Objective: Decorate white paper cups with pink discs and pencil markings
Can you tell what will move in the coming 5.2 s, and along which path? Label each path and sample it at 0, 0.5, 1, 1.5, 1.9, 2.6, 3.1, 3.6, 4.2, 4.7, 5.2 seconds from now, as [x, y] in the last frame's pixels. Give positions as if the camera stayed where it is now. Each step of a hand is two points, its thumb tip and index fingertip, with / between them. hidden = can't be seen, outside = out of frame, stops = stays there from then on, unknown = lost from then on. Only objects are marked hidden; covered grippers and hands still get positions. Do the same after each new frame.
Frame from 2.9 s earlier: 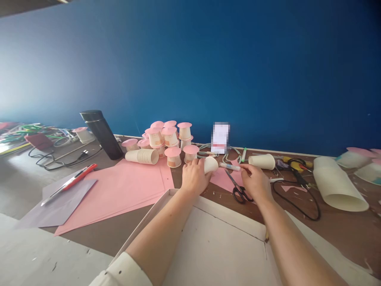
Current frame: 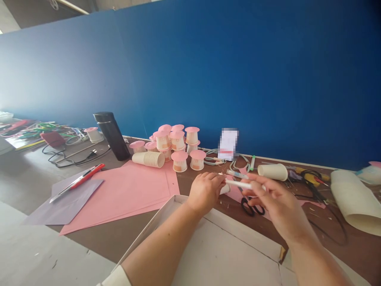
white paper cup: [224, 188] [224, 188] [224, 188] [233, 201] [242, 181] [248, 171] [245, 175] [248, 186] [227, 169] [231, 172] [230, 172]
white marker with pink end: [243, 185] [262, 189] [302, 189] [259, 199] [270, 196] [266, 200] [269, 191] [270, 190] [264, 207] [260, 206] [259, 206]
small pink marker cap: [223, 181] [235, 189] hidden hidden hidden [202, 187] stops
left hand: [225, 182]/[227, 177] [238, 191]/[235, 190] [214, 174]/[212, 178] [203, 183]/[200, 183] [214, 171]/[211, 164] [227, 178]/[227, 182] [238, 185]/[235, 187] [224, 176]/[230, 183] [228, 181]/[228, 182] [230, 182]/[230, 185] [226, 178]/[228, 184]
right hand: [252, 183]/[247, 176] [238, 184]/[234, 187] [279, 174]/[272, 174] [238, 189]/[241, 187] [246, 182]/[248, 182] [241, 185]/[243, 182] [248, 180]/[260, 174] [257, 179]/[259, 171] [247, 194]/[244, 180] [243, 193]/[241, 183] [243, 194]/[239, 184]

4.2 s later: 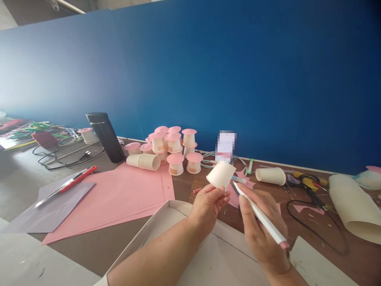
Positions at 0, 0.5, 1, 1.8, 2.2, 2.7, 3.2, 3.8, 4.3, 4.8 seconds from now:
white paper cup: [221, 175] [225, 178] [227, 178] [221, 174] [223, 176] [224, 177] [224, 178] [225, 178] [237, 185] [233, 186]
white marker with pink end: [261, 216] [257, 214] [256, 215] [253, 213] [254, 210] [253, 208] [252, 208] [255, 209] [269, 196] [264, 194]
left hand: [225, 185]/[224, 186] [227, 187]/[226, 189] [222, 183]/[224, 189] [223, 184]/[226, 186] [226, 185]/[229, 187] [232, 187]/[232, 193] [233, 188]/[232, 194] [231, 188]/[233, 193] [242, 202]/[247, 205] [226, 187]/[226, 191]
right hand: [243, 200]/[240, 185] [240, 199]/[238, 188] [239, 200]/[236, 189] [237, 199]/[235, 189] [237, 197]/[238, 189] [237, 196]/[238, 189] [236, 195]/[237, 189] [240, 195]/[240, 186] [253, 181]/[253, 176] [251, 183]/[258, 177]

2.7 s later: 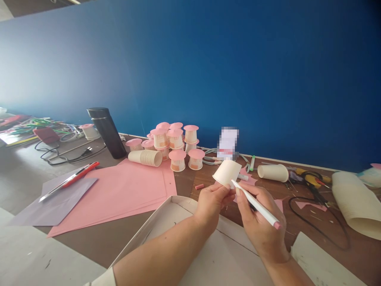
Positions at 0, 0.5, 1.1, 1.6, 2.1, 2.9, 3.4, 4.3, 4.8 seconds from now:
white paper cup: [227, 173] [228, 174] [228, 174] [240, 181] [236, 182] [231, 177] stops
white marker with pink end: [256, 204] [255, 204] [259, 205] [272, 192] [267, 190] [265, 204] [261, 202] stops
left hand: [235, 183]/[235, 189] [236, 184]/[235, 190] [234, 184]/[236, 189] [245, 198]/[250, 201] [229, 183]/[229, 187] [231, 184]/[228, 190] stops
right hand: [240, 192]/[241, 185] [239, 191]/[240, 185] [243, 191]/[243, 182] [256, 177]/[256, 173] [255, 179]/[261, 173] [243, 192]/[246, 185] [242, 192]/[244, 187] [241, 191]/[242, 188] [239, 192]/[241, 190]

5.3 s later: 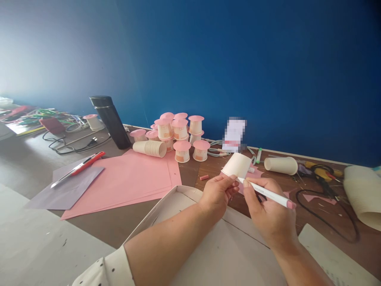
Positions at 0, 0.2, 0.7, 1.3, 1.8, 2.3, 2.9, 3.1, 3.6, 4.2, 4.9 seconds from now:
white paper cup: [237, 167] [237, 167] [236, 167] [243, 172] [249, 177] [237, 169] stops
white marker with pink end: [267, 193] [266, 193] [264, 194] [285, 185] [274, 185] [285, 199] [276, 195] [276, 196] stops
left hand: [238, 174]/[235, 181] [238, 173]/[234, 181] [238, 173]/[235, 180] [233, 176]/[235, 178] [248, 183]/[247, 186] [241, 176]/[236, 182] [245, 180]/[241, 186] [244, 181]/[241, 186] [246, 181]/[244, 183] [246, 180]/[245, 182] [244, 180]/[241, 183]
right hand: [246, 183]/[248, 181] [245, 183]/[247, 182] [244, 184]/[245, 182] [268, 168]/[273, 168] [258, 176]/[260, 169] [263, 183]/[263, 167] [252, 183]/[254, 179] stops

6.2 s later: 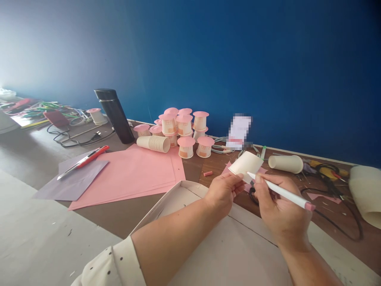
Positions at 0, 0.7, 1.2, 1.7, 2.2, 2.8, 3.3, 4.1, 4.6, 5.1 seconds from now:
left hand: [246, 173]/[244, 175] [242, 173]/[242, 173] [239, 172]/[241, 172] [239, 171]/[239, 172] [237, 170]/[239, 171] [238, 170]/[239, 171] [237, 171]/[240, 169] [237, 171]/[238, 169] stops

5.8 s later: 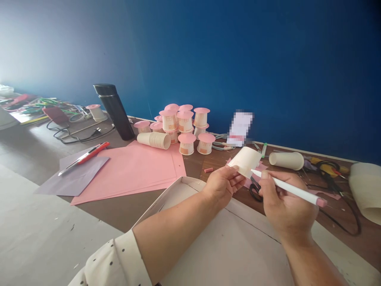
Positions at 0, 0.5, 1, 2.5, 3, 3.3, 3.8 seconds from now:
white marker with pink end: [289, 188] [284, 187] [281, 188] [286, 187] [284, 187] [281, 187] [309, 188]
right hand: [263, 175]/[265, 174] [260, 175]/[261, 176] [258, 176]/[259, 179] [262, 175]/[264, 175] [261, 174]/[262, 177] [258, 175]/[260, 180] [291, 167]/[288, 161]

